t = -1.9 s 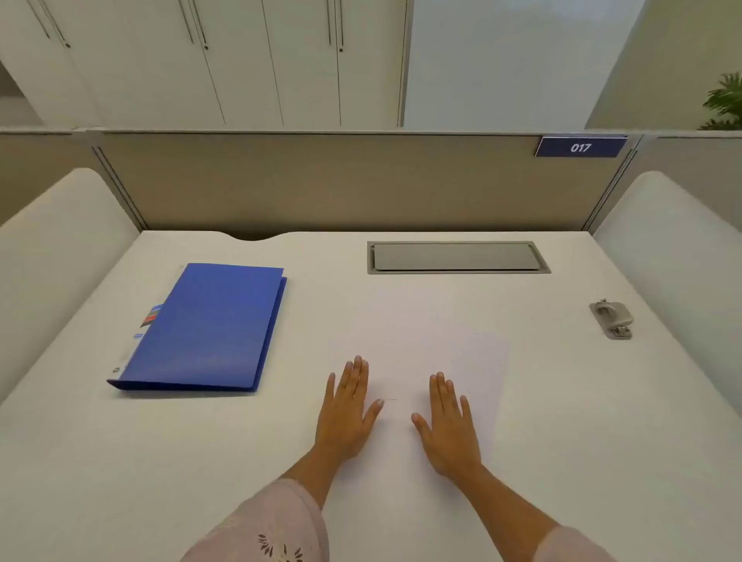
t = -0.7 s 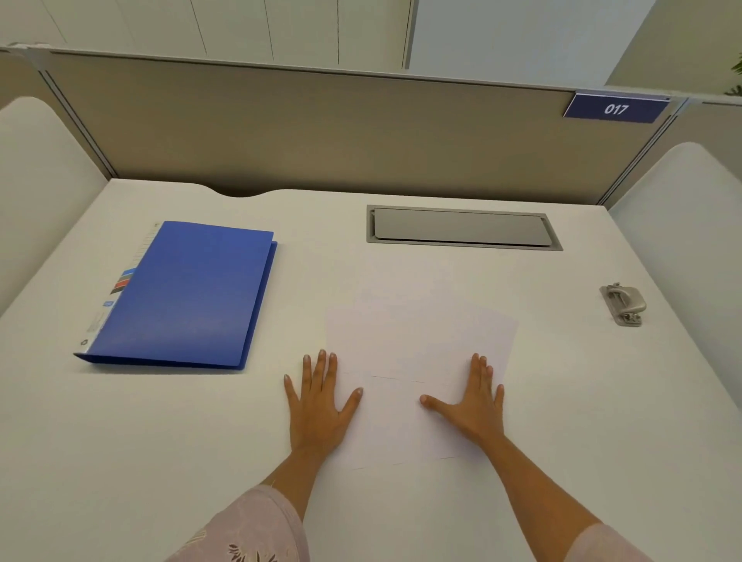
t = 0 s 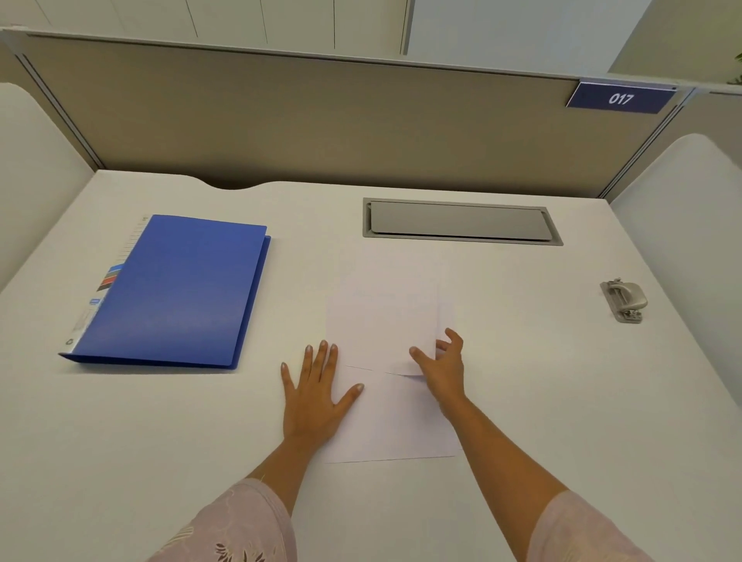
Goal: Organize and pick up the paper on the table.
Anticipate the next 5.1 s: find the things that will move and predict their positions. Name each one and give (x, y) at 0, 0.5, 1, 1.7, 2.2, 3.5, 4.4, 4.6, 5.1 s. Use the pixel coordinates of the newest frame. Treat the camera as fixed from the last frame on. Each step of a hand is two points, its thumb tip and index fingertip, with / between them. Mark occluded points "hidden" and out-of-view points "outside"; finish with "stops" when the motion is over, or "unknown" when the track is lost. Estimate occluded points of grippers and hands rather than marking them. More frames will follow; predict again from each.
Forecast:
stack of white paper sheets: (390, 345) (387, 359) (392, 371) (387, 368) (396, 336) (416, 324) (413, 328) (413, 336) (397, 339)
left hand: (356, 384)/(329, 343) (342, 374)/(323, 344) (348, 374)/(324, 345) (362, 376)/(325, 345) (342, 309)/(316, 315) (389, 288)/(381, 275) (387, 315)/(374, 299) (387, 332)/(374, 321) (375, 344)/(354, 338)
right hand: (411, 348)/(443, 330) (428, 389)/(447, 363) (429, 386)/(475, 367) (419, 377)/(432, 365) (437, 344)/(442, 334) (450, 304)/(459, 290) (441, 326)/(445, 320) (435, 345)/(436, 340) (426, 369)/(431, 364)

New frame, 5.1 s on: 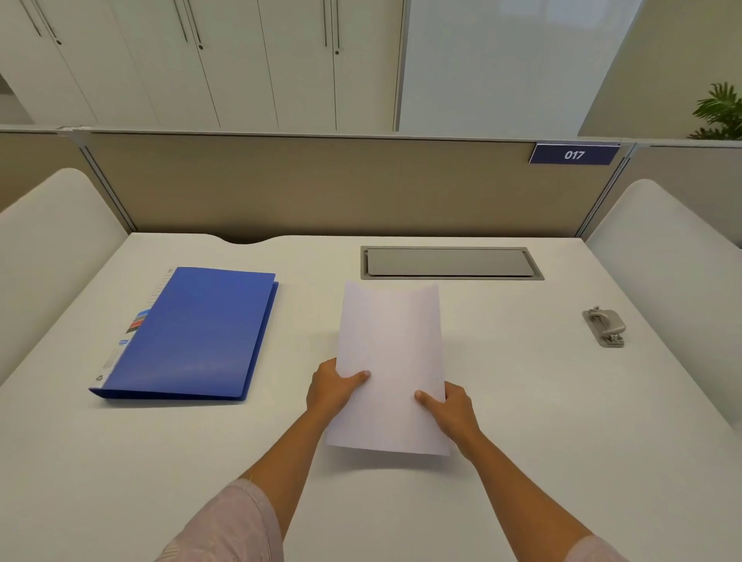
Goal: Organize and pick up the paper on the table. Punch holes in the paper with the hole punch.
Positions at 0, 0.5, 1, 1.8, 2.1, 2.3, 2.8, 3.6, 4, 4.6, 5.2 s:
stack of white paper sheets: (391, 364) (383, 388) (386, 388) (386, 388) (386, 388) (386, 388) (386, 388) (386, 388) (386, 390) (389, 394) (389, 397)
gray metal hole punch: (604, 327) (604, 327) (604, 327) (604, 327) (604, 321) (603, 323) (564, 334) (467, 391) stops
left hand: (371, 368)/(352, 366) (364, 393)/(333, 374) (388, 383)/(380, 353) (470, 368)/(458, 335) (469, 366)/(459, 332) (461, 363)/(450, 330) (441, 373)/(427, 340) (370, 403)/(325, 382) (378, 412)/(330, 396) (381, 403)/(323, 389) (357, 381)/(356, 390)
right hand: (417, 391)/(423, 387) (423, 415)/(435, 399) (450, 396)/(457, 384) (579, 342)/(593, 318) (601, 336)/(603, 318) (609, 331)/(606, 321) (569, 340)/(565, 335) (466, 399)/(472, 375) (462, 400)/(471, 377) stops

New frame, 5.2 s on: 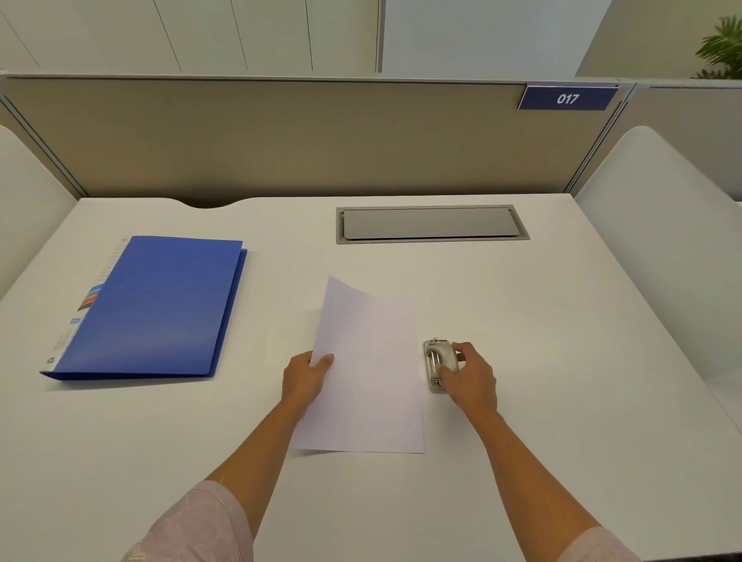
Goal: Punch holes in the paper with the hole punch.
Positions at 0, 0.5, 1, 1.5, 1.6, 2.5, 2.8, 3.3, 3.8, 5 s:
stack of white paper sheets: (364, 369) (347, 372) (353, 374) (355, 370) (355, 369) (361, 375) stops
gray metal hole punch: (441, 364) (425, 370) stops
left hand: (330, 354)/(330, 362) (312, 361)/(311, 366) (316, 363)/(317, 367) (321, 358)/(321, 364) (320, 357)/(320, 362) (325, 366)/(324, 373) (327, 366)/(327, 372) stops
right hand: (440, 365)/(449, 349) (438, 360)/(437, 362) (432, 363)/(431, 367) (431, 366)/(430, 369) (431, 366)/(430, 369) (431, 366)/(431, 369) (430, 367)/(431, 369) (430, 367)/(431, 368) (429, 367)/(430, 361) (426, 365)/(435, 364)

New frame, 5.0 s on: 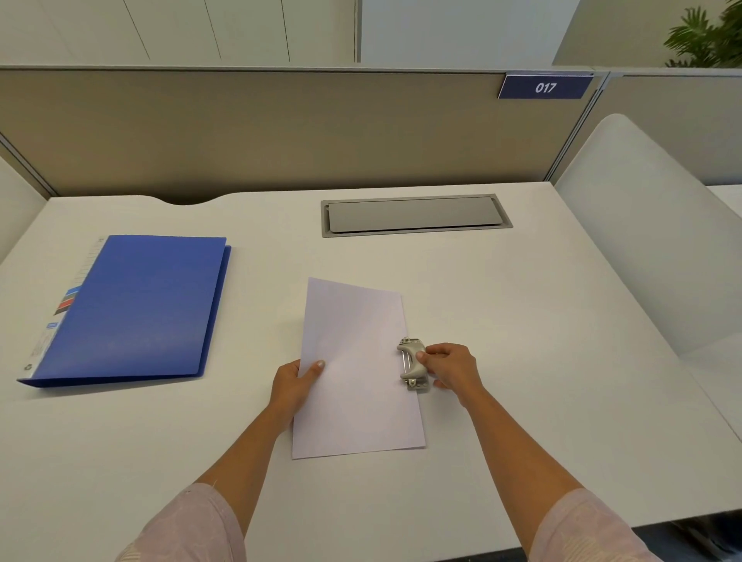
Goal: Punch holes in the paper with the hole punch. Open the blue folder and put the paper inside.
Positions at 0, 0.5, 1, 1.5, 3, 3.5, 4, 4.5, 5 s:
stack of white paper sheets: (357, 366) (356, 365) (357, 364) (358, 365) (354, 365) (348, 361) (317, 365) (303, 368) (293, 353)
left hand: (323, 362)/(323, 369) (323, 360)/(323, 368) (323, 359)/(323, 367) (324, 359)/(323, 368) (321, 359)/(320, 367) (312, 357)/(312, 368) (283, 360)/(282, 368) (268, 366)/(267, 373) (253, 355)/(253, 361)
right hand: (417, 354)/(426, 353) (418, 354)/(423, 350) (417, 356)/(426, 356) (422, 360)/(425, 364) (420, 357)/(423, 350) (422, 362)/(422, 358) (422, 363)/(423, 359) (426, 361)/(423, 362) (427, 351)/(436, 341)

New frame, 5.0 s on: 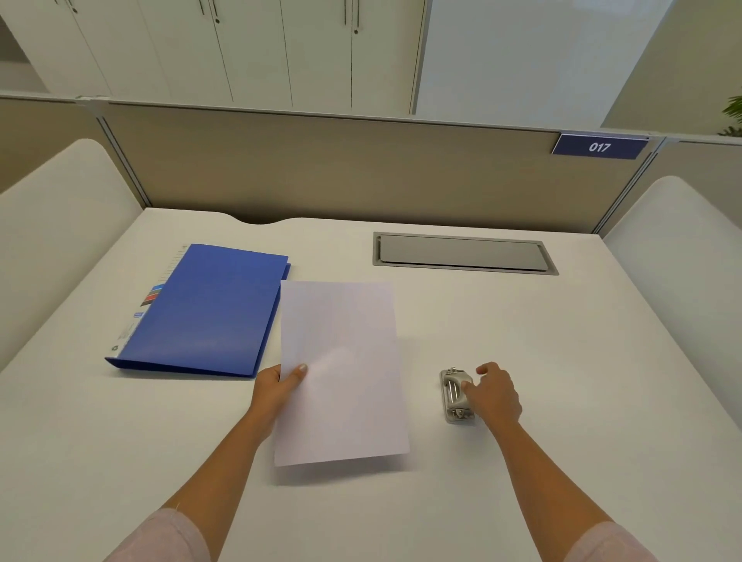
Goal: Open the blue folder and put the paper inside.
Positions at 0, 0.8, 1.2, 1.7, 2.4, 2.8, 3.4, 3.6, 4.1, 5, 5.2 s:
stack of white paper sheets: (341, 367) (364, 314) (328, 276) (341, 326) (346, 319) (370, 324) (380, 332) (392, 332) (430, 319) (395, 382) (390, 383)
blue ring binder folder: (205, 309) (205, 309) (205, 309) (205, 309) (205, 309) (207, 311) (216, 301) (241, 306) (299, 349) (293, 386) (299, 390)
left hand: (306, 364)/(304, 370) (326, 305)/(272, 293) (372, 276)/(364, 287) (316, 274)/(327, 279) (292, 290)/(293, 306) (238, 373)/(234, 314) (227, 348)/(241, 307) (245, 332)/(247, 294) (268, 358)/(269, 323) (169, 418)/(121, 400) (202, 439)/(216, 398)
right hand: (468, 384)/(477, 376) (415, 322)/(406, 307) (361, 327)/(356, 305) (369, 301)/(377, 284) (383, 325)/(380, 325) (401, 339)/(398, 341) (409, 348)/(407, 348) (421, 349)/(419, 348) (458, 343)/(458, 342) (432, 384)/(435, 381) (425, 386)/(434, 385)

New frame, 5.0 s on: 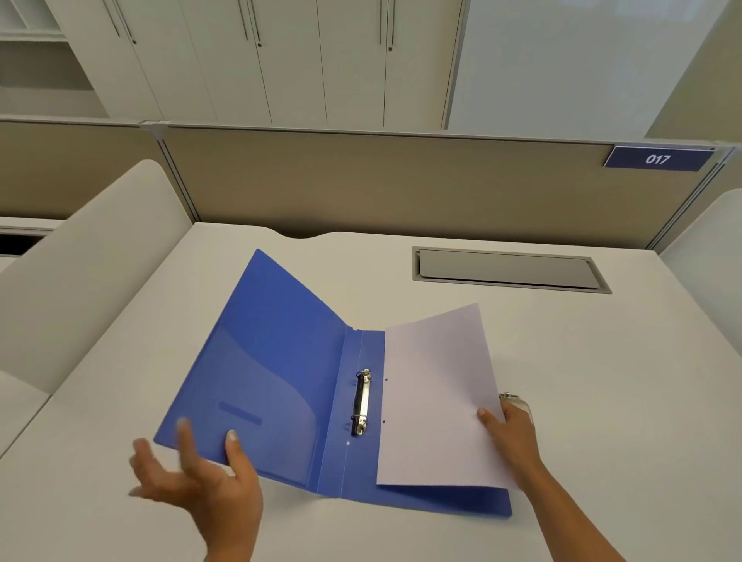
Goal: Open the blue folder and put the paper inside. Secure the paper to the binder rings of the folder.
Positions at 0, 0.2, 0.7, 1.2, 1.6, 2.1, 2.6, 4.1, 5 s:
stack of white paper sheets: (439, 402) (433, 403) (426, 406) stops
left hand: (226, 434)/(185, 415) (252, 454)/(266, 413) (337, 406)/(339, 382) (353, 375)/(355, 355) (357, 371)/(365, 364) (358, 367)/(362, 366) (360, 370)/(362, 372) (360, 348)/(351, 379) (339, 377)/(330, 375)
right hand: (481, 408)/(483, 404) (474, 410)/(482, 408) (464, 413)/(477, 407) (464, 417)/(478, 411) (467, 417)/(485, 410) (459, 428)/(486, 407) (374, 380)/(369, 371) (373, 369)/(368, 382) (437, 399)/(439, 384)

